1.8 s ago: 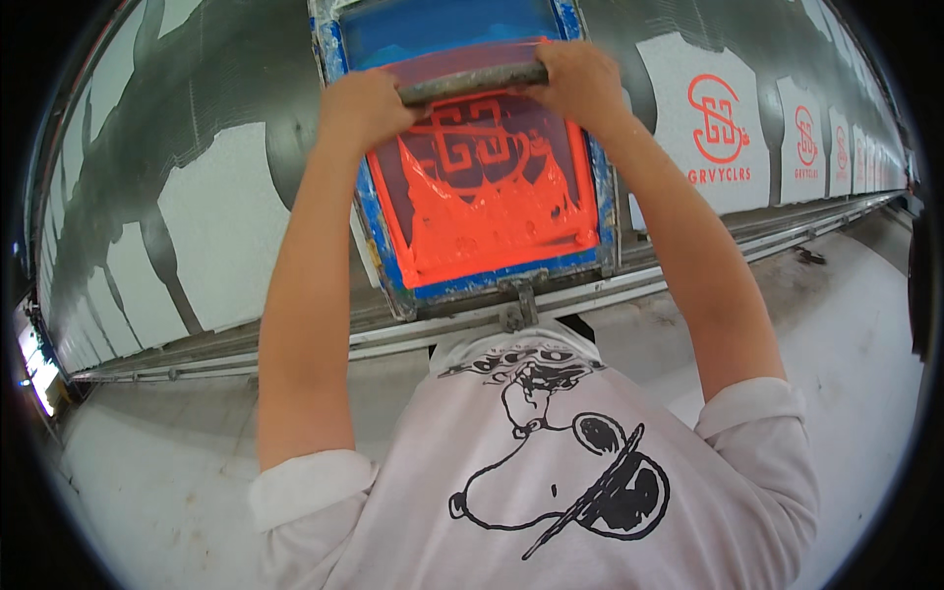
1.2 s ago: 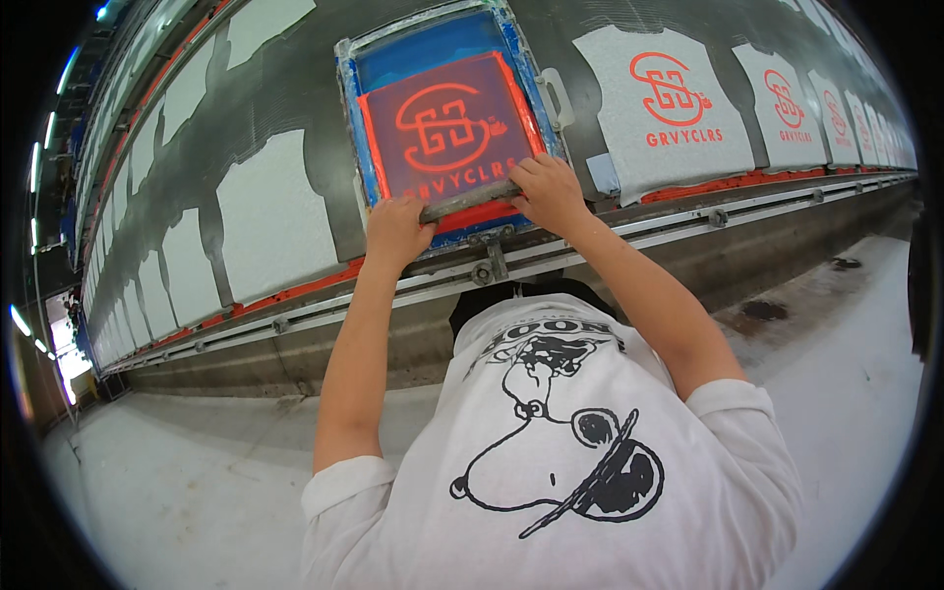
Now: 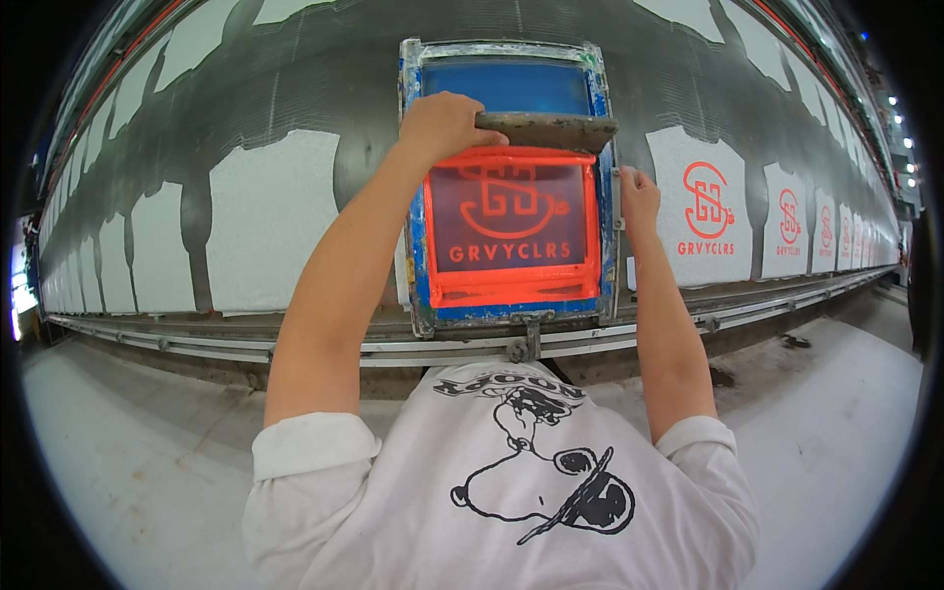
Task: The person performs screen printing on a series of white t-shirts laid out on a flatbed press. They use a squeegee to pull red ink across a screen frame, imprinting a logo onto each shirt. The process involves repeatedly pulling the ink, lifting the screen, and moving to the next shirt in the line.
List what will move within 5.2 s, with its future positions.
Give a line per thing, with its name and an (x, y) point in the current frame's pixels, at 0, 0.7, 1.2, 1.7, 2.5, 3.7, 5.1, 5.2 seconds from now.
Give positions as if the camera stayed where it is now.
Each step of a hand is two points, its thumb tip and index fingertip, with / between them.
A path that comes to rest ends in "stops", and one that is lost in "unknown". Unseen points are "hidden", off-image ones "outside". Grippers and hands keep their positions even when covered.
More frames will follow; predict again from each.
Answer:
squeegee with red-inked blade: (524, 136) (517, 185) (524, 293) (311, 298) (269, 155) (283, 298) (272, 149) (270, 156)
blue screen printing frame: (509, 184) (507, 181) (506, 170) (307, 196) (279, 211) (260, 216) stops
left hand: (502, 146)/(471, 120) (492, 201)/(503, 175) (492, 313)/(514, 278) (304, 319)/(306, 290) (255, 169)/(264, 156) (261, 311)/(252, 292) (245, 172)/(231, 163) (245, 179)/(231, 170)
right hand: (621, 168)/(622, 180) (626, 161)/(622, 165) (642, 133)/(642, 127) (413, 156)/(427, 145) (370, 182)/(389, 166) (324, 298)/(319, 292) (306, 146)/(318, 127) (307, 156)/(315, 139)

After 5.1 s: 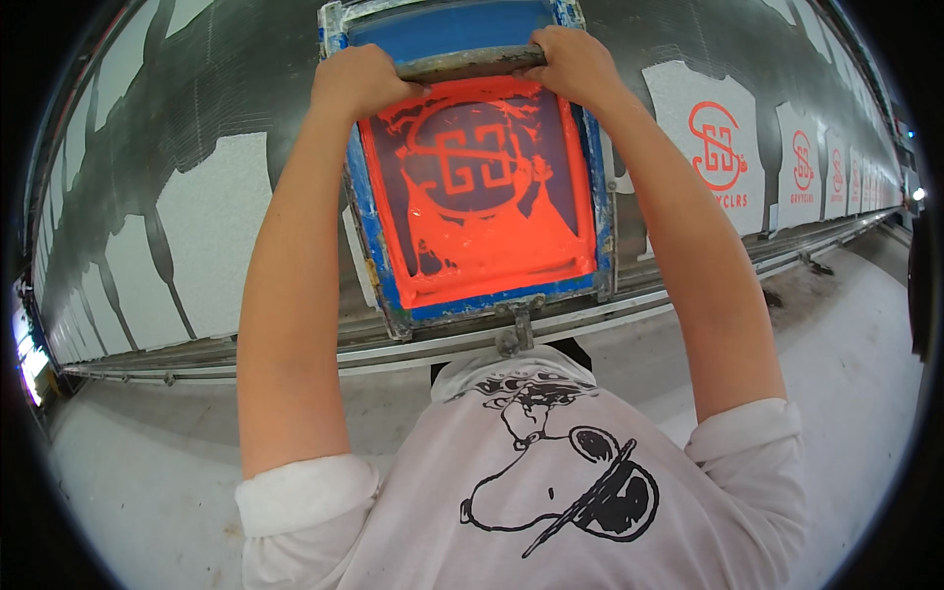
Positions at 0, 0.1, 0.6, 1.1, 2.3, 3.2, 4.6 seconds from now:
squeegee with red-inked blade: (468, 68) (466, 76) (491, 255) (480, 76) (496, 259) (368, 192) (341, 250)
blue screen printing frame: (472, 159) (472, 159) (472, 159) (472, 159) (472, 159) (472, 145) (523, 111)
left hand: (423, 96)/(379, 87) (423, 106)/(381, 96) (455, 281)/(424, 268) (428, 104)/(386, 95) (447, 298)/(451, 269) (353, 252)/(360, 250) (309, 288)/(338, 240)
right hand: (523, 71)/(539, 51) (525, 83)/(540, 64) (556, 258)/(562, 245) (539, 84)/(551, 62) (555, 273)/(556, 252) (605, 115)/(616, 115) (703, 160)/(694, 158)

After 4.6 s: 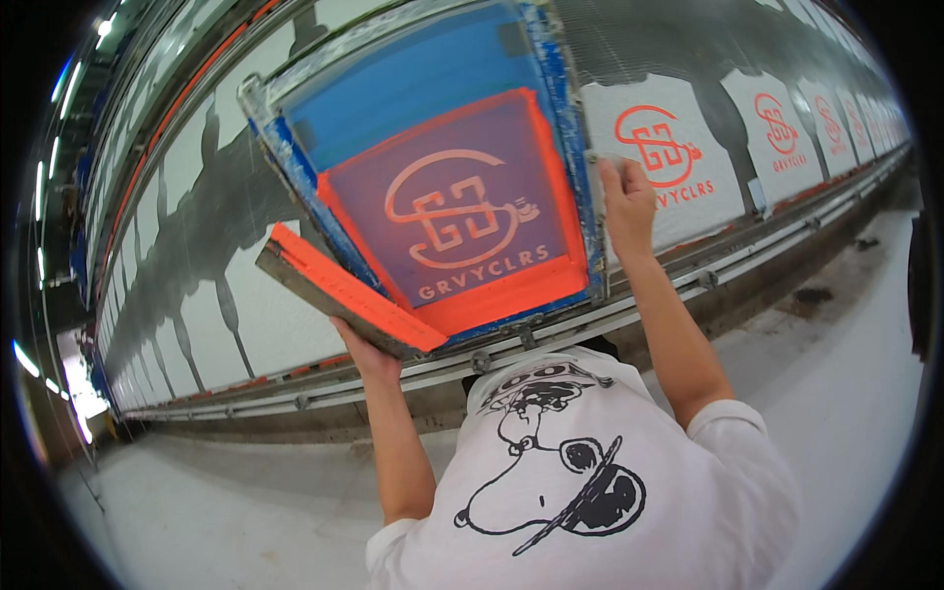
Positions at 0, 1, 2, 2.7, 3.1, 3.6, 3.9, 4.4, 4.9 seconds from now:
squeegee with red-inked blade: (348, 295) (309, 386) (374, 373) (370, 377) (367, 388) (370, 381) stops
left hand: (327, 320)/(349, 290) (309, 397)/(336, 383) (369, 404)/(402, 390) (363, 399)/(385, 377) (363, 424)/(392, 404) (310, 400)/(326, 378) (292, 261)/(324, 237) (351, 172)/(382, 163) (360, 174)/(389, 169)
right hand: (603, 161)/(601, 163) (658, 163)/(652, 159) (657, 173)/(651, 176) (655, 180)/(649, 182) (687, 271)/(629, 284) (777, 469)/(709, 503) (485, 287)/(513, 267) (450, 232)/(466, 221) (439, 220)/(460, 207)

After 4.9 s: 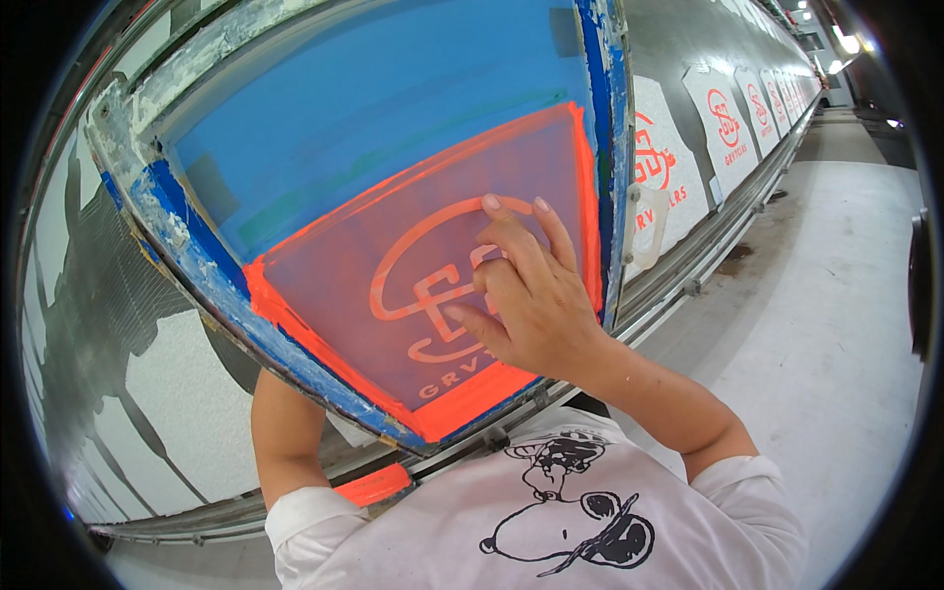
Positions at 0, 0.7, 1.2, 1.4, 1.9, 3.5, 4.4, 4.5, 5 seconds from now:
squeegee with red-inked blade: (370, 491) (370, 491) (370, 491) (370, 491) (370, 491) (357, 511) outside outside (375, 567)
blue screen printing frame: (406, 199) (406, 199) (406, 199) (406, 199) (406, 199) (428, 165) (397, 195) (400, 194) (406, 227)
left hand: (276, 227)/(316, 212) (282, 227)/(321, 215) (284, 224)/(322, 214) (286, 222)/(324, 215) (293, 224)/(329, 219) (344, 508)/(347, 472) outside/(304, 568) outside/(285, 552) (288, 525)/(274, 472)
right hand: (453, 308)/(487, 286) (452, 306)/(488, 284) (503, 293)/(520, 255) (488, 282)/(491, 211) (486, 276)/(495, 198) (617, 155)/(589, 164) (586, 137)/(568, 143) (565, 149)/(554, 159) (543, 165)/(533, 183)

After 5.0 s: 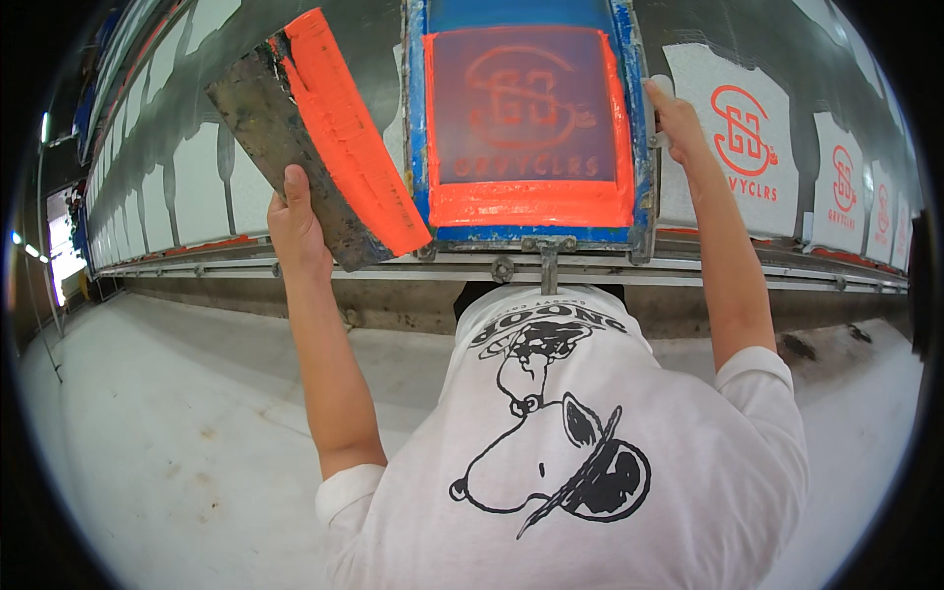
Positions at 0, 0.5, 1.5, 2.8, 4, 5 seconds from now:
squeegee with red-inked blade: (320, 145) (523, 152) (541, 97) (530, 247) (407, 120) (442, 121)
blue screen printing frame: (524, 96) (526, 119) (524, 121) (521, 119) (525, 88) (549, 99)
left hand: (288, 167)/(308, 158) (507, 178)/(467, 156) (542, 105)/(514, 79) (514, 269)/(524, 239) (353, 115)/(398, 130) (375, 106)/(408, 113)
right hand: (647, 81)/(638, 102) (651, 86)/(661, 92) (646, 95)/(656, 95) (634, 85)/(648, 83) (676, 70)/(673, 64) (645, 90)/(655, 84)

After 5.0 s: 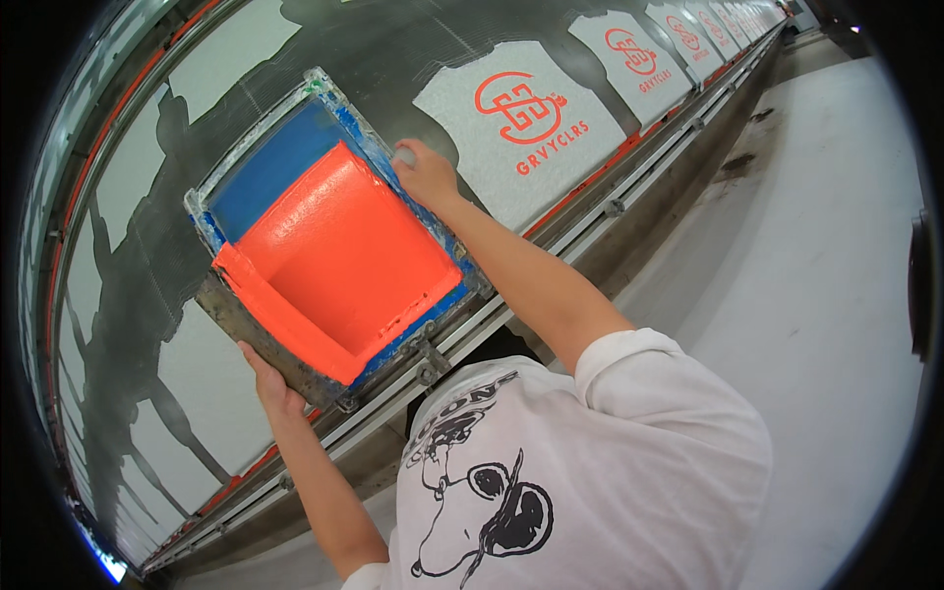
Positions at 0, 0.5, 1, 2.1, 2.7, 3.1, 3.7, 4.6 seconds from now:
squeegee with red-inked blade: (277, 327) (286, 260) (286, 192) (379, 313) (295, 202) (321, 241) (361, 293) (366, 302)
blue screen printing frame: (336, 239) (335, 254) (327, 248) (314, 253) stops
left hand: (237, 343)/(264, 326) (295, 279)/(279, 277) (292, 199)/(274, 188) (358, 353)/(338, 342) (280, 233)/(256, 243) (305, 271)/(282, 275) (348, 327)/(321, 336) (347, 335)/(326, 330)
right hand: (394, 163)/(400, 147) (391, 168)/(399, 143) (407, 168)/(418, 148) (428, 289)/(419, 275) (325, 183)/(334, 158) (354, 218)/(357, 195) (405, 272)/(401, 250) (413, 271)/(407, 257)

